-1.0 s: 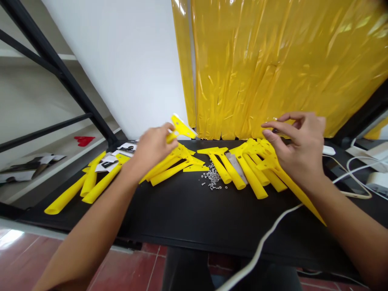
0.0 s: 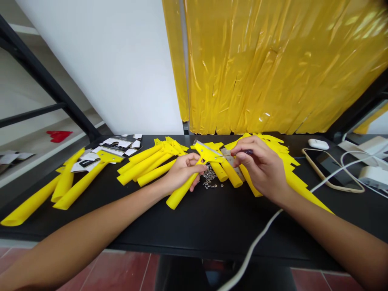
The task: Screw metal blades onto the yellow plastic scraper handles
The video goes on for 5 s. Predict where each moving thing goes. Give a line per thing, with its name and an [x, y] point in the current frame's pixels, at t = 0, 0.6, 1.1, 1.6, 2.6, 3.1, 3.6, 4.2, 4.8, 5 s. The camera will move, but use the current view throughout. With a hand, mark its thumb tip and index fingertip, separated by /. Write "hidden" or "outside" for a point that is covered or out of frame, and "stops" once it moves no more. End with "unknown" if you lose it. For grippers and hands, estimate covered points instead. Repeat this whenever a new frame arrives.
yellow plastic scraper handle: [192, 175] [189, 178] [183, 177] [180, 169] [184, 176] stops
small screwdriver: [238, 154] [235, 154] [232, 157] [208, 152] [222, 161] [217, 163] [219, 164] [222, 164] [217, 163] [218, 162]
metal scraper blade: [210, 150] [210, 151] [212, 155] [210, 158] [213, 163] [214, 165] stops
left hand: [211, 167]/[202, 166] [211, 169]/[206, 168] [206, 168]/[204, 169] [199, 169]/[192, 176] [206, 173]/[197, 180] [206, 177]/[196, 183] stops
right hand: [237, 154]/[232, 154] [236, 156]/[235, 152] [236, 158]/[235, 152] [208, 136]/[205, 135] [222, 150]/[224, 150] [225, 149]/[220, 153] [227, 149]/[217, 154] [223, 152]/[226, 158] [219, 152]/[215, 149] [227, 146]/[215, 142]

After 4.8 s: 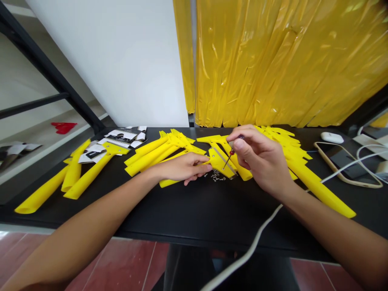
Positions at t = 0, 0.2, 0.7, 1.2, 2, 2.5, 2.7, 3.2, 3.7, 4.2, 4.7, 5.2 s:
small screwdriver: [231, 154] [232, 153] [236, 155] [232, 155] [232, 155] [233, 157] [231, 154] [230, 155] [231, 155] [235, 150] [231, 148] [249, 140]
metal scraper blade: [224, 157] [224, 157] [224, 158] [224, 158] [225, 159] [224, 158] [224, 158] [223, 158] [224, 160] [224, 159] [226, 167] [225, 161]
right hand: [234, 141]/[228, 139] [244, 134]/[229, 132] [238, 145]/[233, 138] [239, 139]/[227, 136] [243, 136]/[231, 142] [231, 147]/[235, 139] [236, 140]/[228, 140] [232, 144]/[223, 143] [243, 136]/[227, 135] [251, 131]/[235, 137] [251, 136]/[240, 140] [268, 131]/[252, 137]

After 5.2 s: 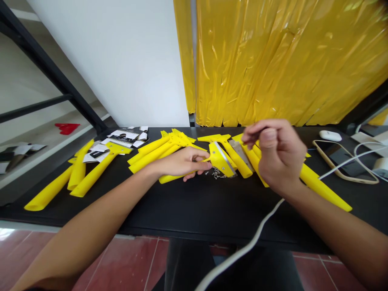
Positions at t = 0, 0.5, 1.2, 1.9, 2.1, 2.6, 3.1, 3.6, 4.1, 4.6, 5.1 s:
yellow plastic scraper handle: [194, 164] [199, 157] [195, 152] [195, 169] [195, 168] [196, 169] [195, 170] stops
small screwdriver: [249, 138] [245, 143] [251, 138] [238, 144] [236, 146] [230, 148] [235, 147] [236, 148] [235, 145] [241, 159] [234, 149]
metal scraper blade: [226, 158] [227, 158] [219, 137] [221, 152] [221, 153] [220, 151] [223, 154] [224, 156] [222, 155] [220, 154] [217, 153]
left hand: [216, 169]/[206, 171] [209, 158]/[218, 152] [210, 155]/[206, 158] [216, 161]/[207, 166] [216, 162]/[206, 167] [216, 163]/[208, 168] [217, 165]/[208, 170] [217, 166]/[209, 172] [216, 167]/[209, 176] [216, 165]/[206, 177] [217, 163]/[208, 173]
right hand: [266, 129]/[251, 135] [231, 146]/[227, 146] [234, 139]/[228, 136] [240, 136]/[233, 145] [236, 140]/[230, 146] [235, 145]/[228, 144] [241, 135]/[235, 137] [241, 135]/[238, 136] [241, 127]/[245, 129] [250, 127]/[235, 144] [223, 157]/[224, 151]

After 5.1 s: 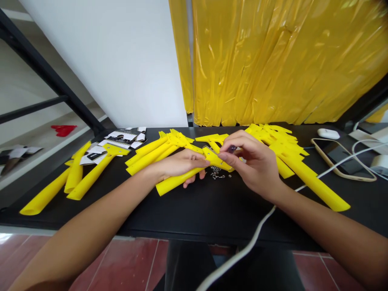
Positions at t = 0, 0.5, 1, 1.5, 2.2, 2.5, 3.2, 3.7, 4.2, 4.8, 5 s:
yellow plastic scraper handle: [191, 173] [190, 170] [191, 170] [190, 167] [187, 165] [194, 167] [198, 167] stops
small screwdriver: [231, 150] [228, 149] [239, 143] [236, 152] [245, 145] [243, 147] [244, 144] [245, 144] [243, 145] [240, 151] [240, 151]
metal scraper blade: [215, 154] [220, 155] [222, 160] [221, 154] hidden hidden hidden hidden hidden hidden hidden
left hand: [215, 164]/[206, 174] [213, 165]/[204, 173] [213, 169]/[206, 174] [210, 164]/[201, 169] [205, 152]/[213, 161] [208, 151]/[218, 161] [215, 148]/[214, 146] [219, 157]/[220, 139] [219, 156]/[219, 139] stops
right hand: [220, 157]/[221, 152] [232, 140]/[225, 137] [251, 124]/[242, 126] [222, 157]/[230, 168] [221, 144]/[221, 156] [218, 149]/[219, 147] [223, 146]/[223, 150] [222, 145]/[223, 145] [223, 147]/[224, 142] [221, 148]/[222, 153] [221, 150]/[220, 150]

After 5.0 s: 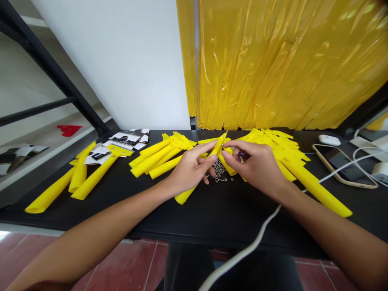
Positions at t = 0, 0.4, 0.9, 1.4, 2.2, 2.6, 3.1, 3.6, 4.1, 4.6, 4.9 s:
small screwdriver: [242, 154] [245, 151] [245, 152] [267, 123] [240, 142] [238, 145] [240, 142] [233, 143] [236, 144] [240, 145] [237, 146]
metal scraper blade: hidden hidden hidden [225, 152] [231, 162] [231, 162] [231, 161] [233, 164] [241, 175] stops
left hand: [220, 158]/[220, 140] [221, 159]/[222, 142] [216, 156]/[219, 140] [212, 164]/[219, 155] [216, 171]/[218, 168] [216, 170]/[216, 168] [216, 169]/[215, 167] [217, 172]/[218, 170] [219, 177]/[222, 173] stops
right hand: [225, 153]/[223, 153] [226, 150]/[224, 150] [229, 150]/[223, 151] [265, 122]/[250, 121] [246, 133]/[235, 137] [240, 138]/[232, 138] [246, 134]/[235, 135] [233, 136]/[239, 135] [246, 122]/[239, 131] [261, 116]/[239, 136] [245, 127]/[240, 135]

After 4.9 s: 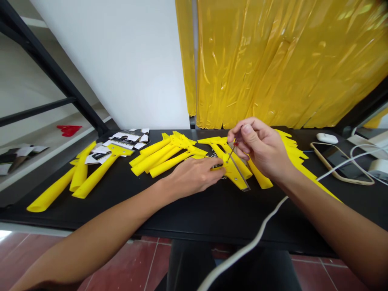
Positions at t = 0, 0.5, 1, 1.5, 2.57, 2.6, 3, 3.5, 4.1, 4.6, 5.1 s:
yellow plastic scraper handle: [207, 173] [207, 173] [206, 172] [207, 173] [207, 171] [206, 171] [195, 161] [188, 162] [187, 172] stops
small screwdriver: [235, 144] [239, 144] [238, 145] [238, 144] [239, 144] [239, 144] [258, 126] hidden hidden hidden [273, 169]
metal scraper blade: [240, 173] [241, 174] [241, 173] [240, 173] [233, 182] [233, 182] [233, 182] [233, 182] [232, 180] [231, 178] hidden
yellow plastic clamp plate: hidden hidden hidden hidden [226, 180] [226, 180] [226, 180] [226, 180] [226, 180] [226, 180] [222, 171]
left hand: [221, 176]/[223, 173] [221, 177]/[224, 173] [220, 176]/[223, 173] [221, 176]/[223, 173] [218, 175]/[223, 172] [218, 175]/[222, 172] [210, 158]/[213, 152] [205, 145]/[204, 152] [211, 153]/[203, 173] [209, 152]/[203, 171] [206, 149]/[202, 168]
right hand: [243, 125]/[239, 133] [248, 124]/[238, 131] [242, 131]/[241, 133] [243, 128]/[238, 134] [244, 128]/[242, 130] [243, 129]/[242, 131] [258, 120]/[247, 124] [220, 171]/[219, 156] [231, 196]/[220, 170] [227, 189]/[220, 169] [223, 181]/[232, 180]

